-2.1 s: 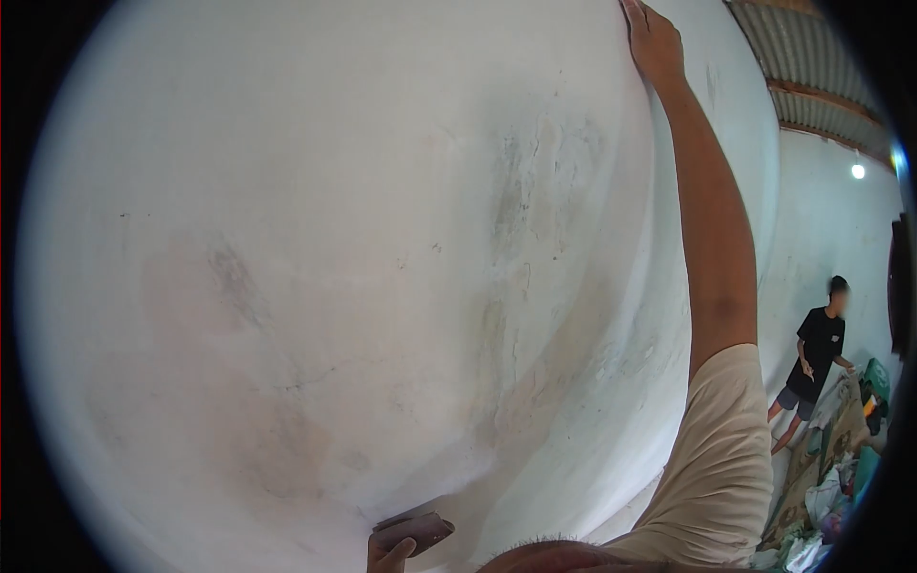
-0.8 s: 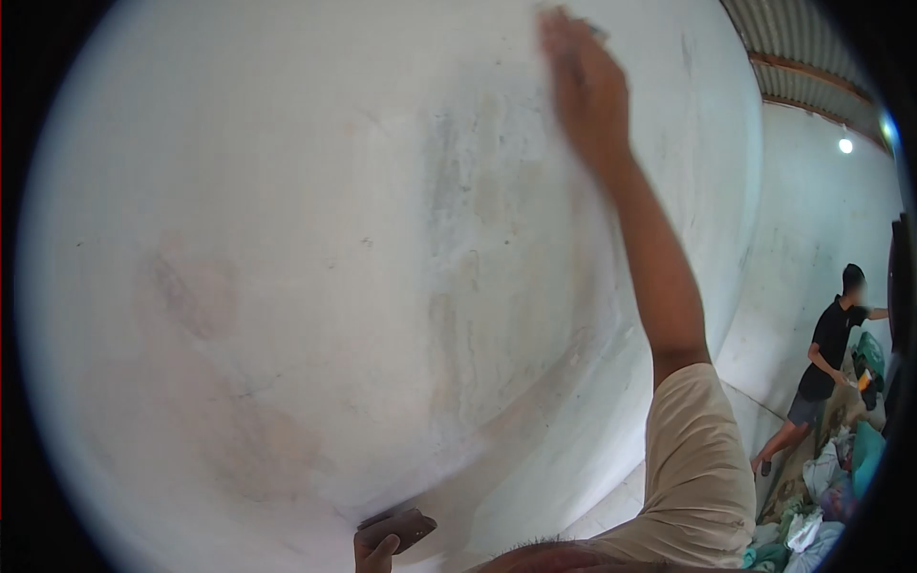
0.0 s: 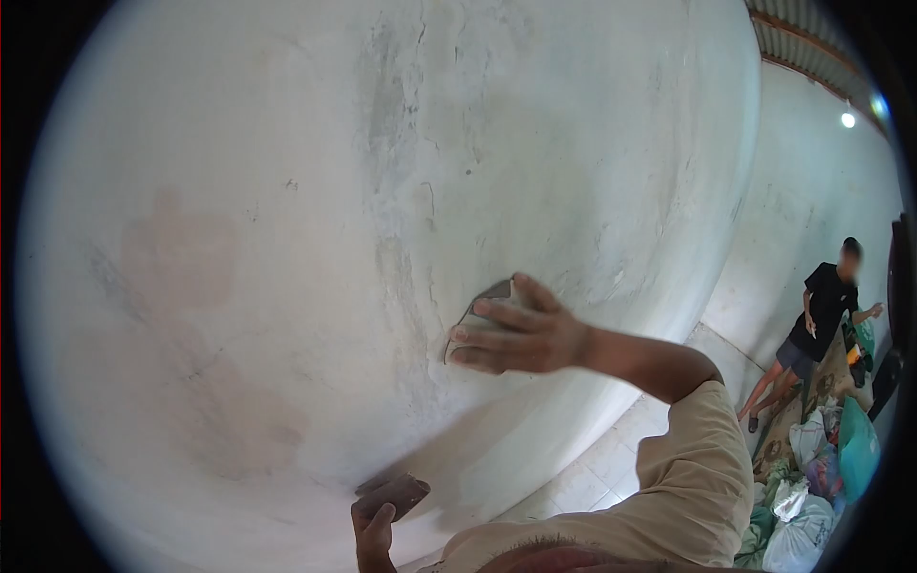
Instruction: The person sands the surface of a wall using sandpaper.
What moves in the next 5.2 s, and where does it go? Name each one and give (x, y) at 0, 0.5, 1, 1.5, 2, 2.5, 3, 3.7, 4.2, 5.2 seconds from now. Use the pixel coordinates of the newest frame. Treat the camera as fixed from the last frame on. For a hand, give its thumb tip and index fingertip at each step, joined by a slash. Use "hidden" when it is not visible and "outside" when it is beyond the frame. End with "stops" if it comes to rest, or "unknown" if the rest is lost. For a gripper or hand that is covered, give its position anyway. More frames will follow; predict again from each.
folded worn sandpaper piece: (483, 317) (490, 314) (526, 247) (589, 93) (509, 277) (498, 305) (547, 162) (554, 177) (467, 356) (490, 356)
right hand: (485, 353)/(455, 353) (492, 350)/(463, 350) (524, 269)/(501, 249) (541, 187)/(526, 158) (507, 306)/(484, 286) (508, 333)/(476, 339) (530, 218)/(515, 184) (533, 225)/(518, 196) (478, 386)/(448, 383) unknown

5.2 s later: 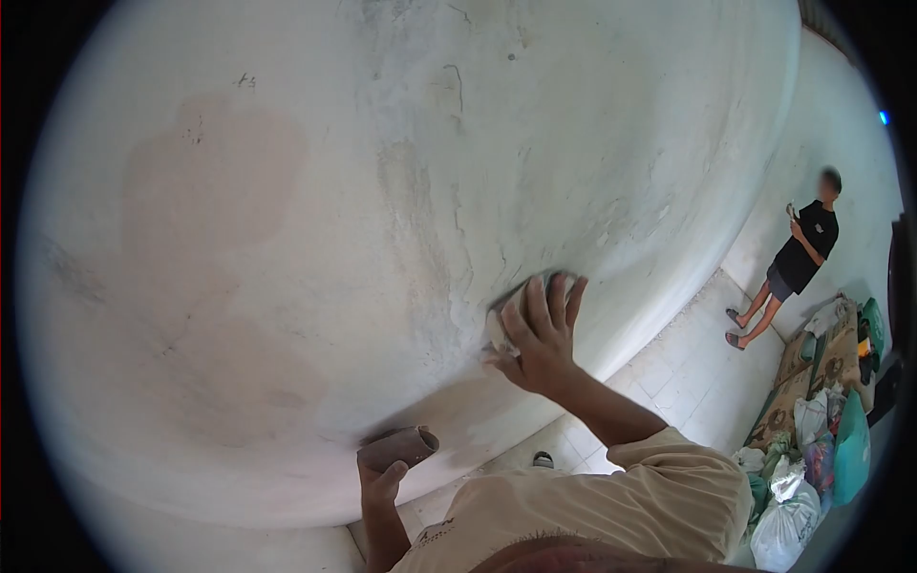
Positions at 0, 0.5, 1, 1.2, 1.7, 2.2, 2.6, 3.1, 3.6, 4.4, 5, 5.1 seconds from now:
curled brown sandpaper sheet: (400, 448) (398, 449) (390, 457) (399, 455) (407, 451) (361, 463) (493, 226) (503, 300) (522, 320) (511, 295) (512, 300) (522, 308)
folded worn sandpaper piece: (516, 298) (529, 297) (533, 217) (534, 169) (529, 200) (483, 440) (542, 416) (567, 392) stops
left hand: (405, 466)/(404, 432) (403, 465)/(400, 435) (388, 472)/(397, 449) (398, 471)/(407, 447) (430, 474)/(421, 441) (386, 470)/(369, 444) (501, 264)/(497, 192) (512, 301)/(501, 258) (527, 315)/(515, 281) (521, 293)/(506, 254) (525, 306)/(504, 267) (529, 305)/(518, 266)

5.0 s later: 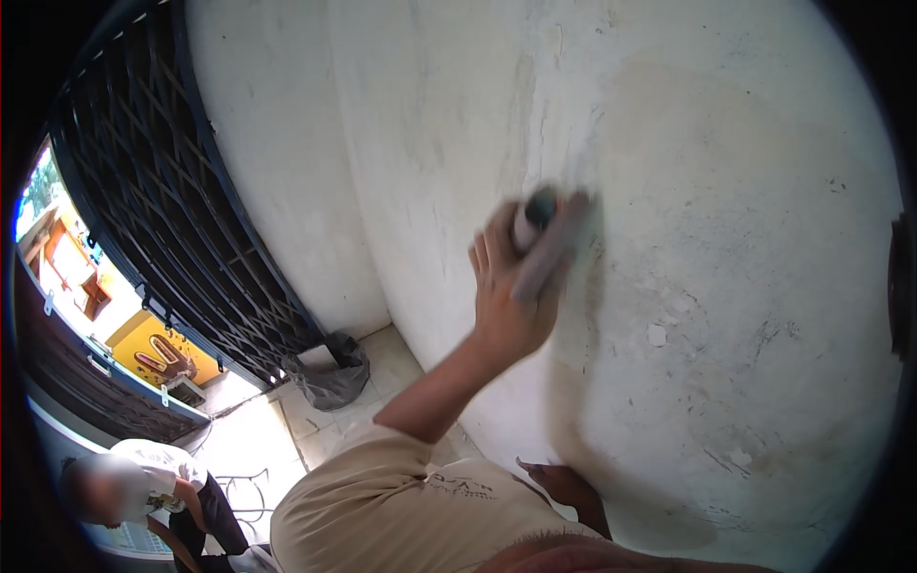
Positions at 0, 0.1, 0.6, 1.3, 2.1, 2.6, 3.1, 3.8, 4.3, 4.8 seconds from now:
curled brown sandpaper sheet: (546, 235) (548, 254) (543, 177) (544, 180) (568, 146) (566, 145) (617, 222) (608, 196) (571, 166) (411, 85)
left hand: (552, 259)/(564, 211) (560, 272)/(574, 227) (560, 211)/(567, 156) (559, 205)/(570, 150) (579, 188)/(599, 123) (579, 182)/(575, 121) (619, 251)/(655, 197) (606, 221)/(616, 165) (575, 192)/(574, 134) (427, 101)/(415, 82)
right hand: (532, 472)/(522, 464) (531, 472)/(521, 464) (533, 470)/(521, 465) (533, 470)/(522, 464) (531, 469)/(523, 466) (533, 468)/(522, 465) (532, 467)/(526, 465) (529, 467)/(529, 477) (528, 469)/(533, 481) (525, 472)/(526, 473)

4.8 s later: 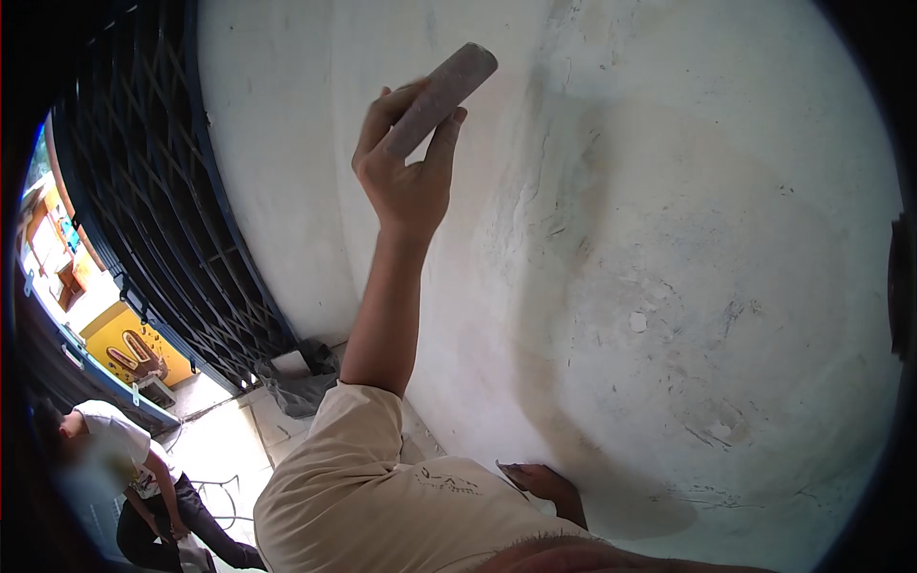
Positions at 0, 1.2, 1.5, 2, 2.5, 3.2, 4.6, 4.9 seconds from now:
curled brown sandpaper sheet: (441, 99) (444, 87) (529, 109) (563, 125) (500, 110) (573, 299) (474, 184) (527, 278)
folded worn sandpaper piece: (510, 470) (510, 472) (510, 471) (509, 470) (508, 472) (510, 476) (544, 454) (542, 454)
left hand: (453, 115)/(446, 97) (449, 117)/(446, 90) (525, 144)/(551, 89) (617, 215)/(587, 115) (572, 165)/(511, 92) (586, 367)/(587, 294) (534, 262)/(494, 186) (555, 346)/(541, 274)
right hand: (507, 470)/(506, 472) (507, 470)/(506, 475) (507, 470)/(506, 473) (508, 470)/(504, 469) (507, 469)/(503, 469) (505, 469)/(509, 476) (557, 468)/(539, 452) (554, 466)/(536, 450)

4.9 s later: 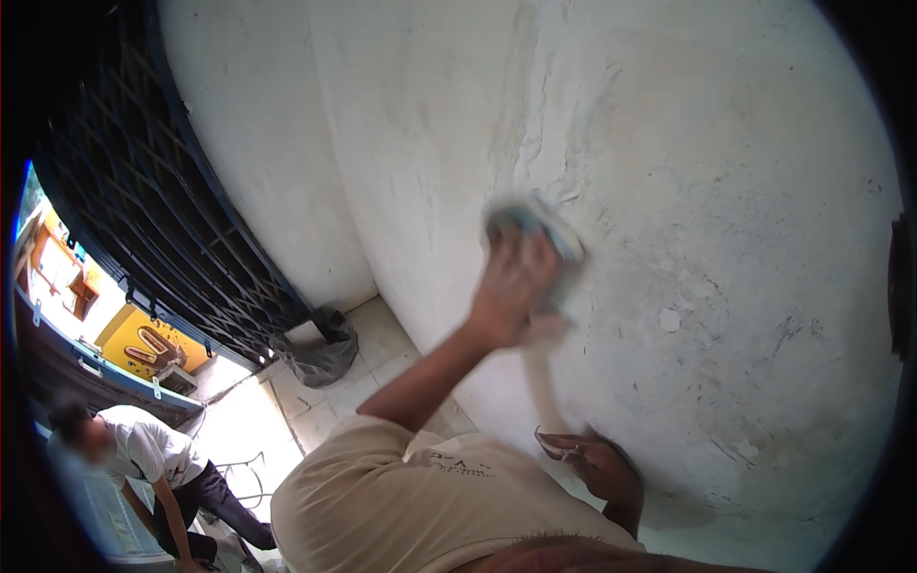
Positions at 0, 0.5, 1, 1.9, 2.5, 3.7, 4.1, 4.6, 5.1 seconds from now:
curled brown sandpaper sheet: (533, 249) (452, 145) (497, 171) (586, 279) (464, 157) (502, 254) (504, 244) (499, 196) (494, 162)
left hand: (568, 327)/(549, 245) (543, 234)/(481, 149) (580, 264)/(519, 171) (610, 367)/(606, 278) (523, 214)/(471, 146) (551, 316)/(517, 250) (557, 301)/(520, 232) (555, 270)/(523, 198) (546, 240)/(518, 164)

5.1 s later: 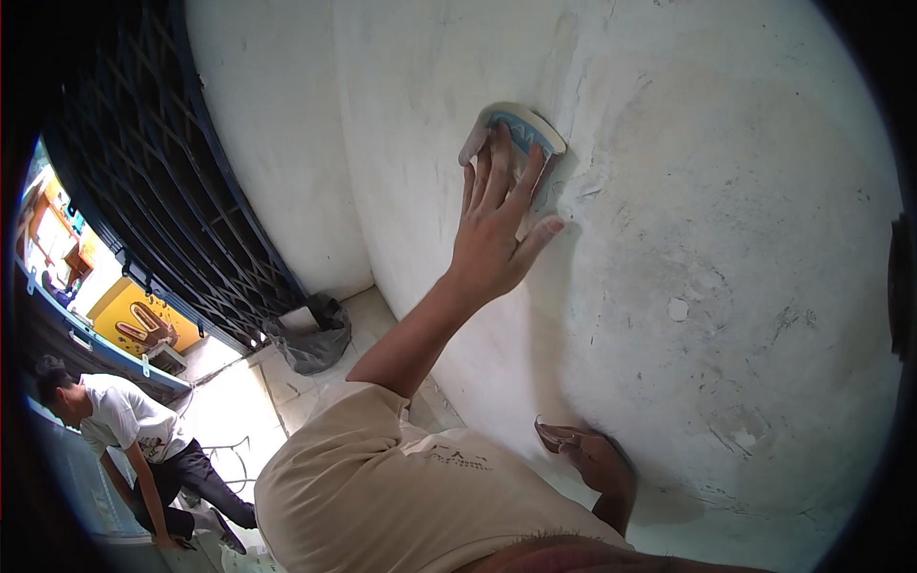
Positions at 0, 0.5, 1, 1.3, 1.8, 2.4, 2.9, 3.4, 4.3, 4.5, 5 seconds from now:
curled brown sandpaper sheet: (512, 143) (515, 184) (515, 188) (513, 193) (438, 226) (408, 191) (410, 192) (411, 196) (416, 191) (416, 190) (411, 183)
folded worn sandpaper piece: (553, 435) (553, 438) (553, 439) (550, 437) (549, 438) (491, 342) (509, 255) (566, 223) (546, 219) (560, 229) (557, 218)
left hand: (556, 222)/(534, 147) (556, 260)/(534, 186) (554, 258)/(532, 187) (553, 265)/(533, 195) (400, 221)/(423, 214) (391, 169)/(401, 176) (406, 190)/(423, 173) (405, 197)/(426, 180) (408, 182)/(439, 168) (407, 180)/(440, 166) (399, 177)/(436, 164)
right hand: (562, 447)/(544, 429) (566, 450)/(548, 431) (563, 451)/(549, 432) (566, 447)/(549, 431) (564, 448)/(546, 429) (516, 357)/(510, 338) (501, 279)/(509, 254) (552, 233)/(561, 193) (537, 207)/(554, 192) (546, 223)/(562, 203) (549, 224)/(560, 185)

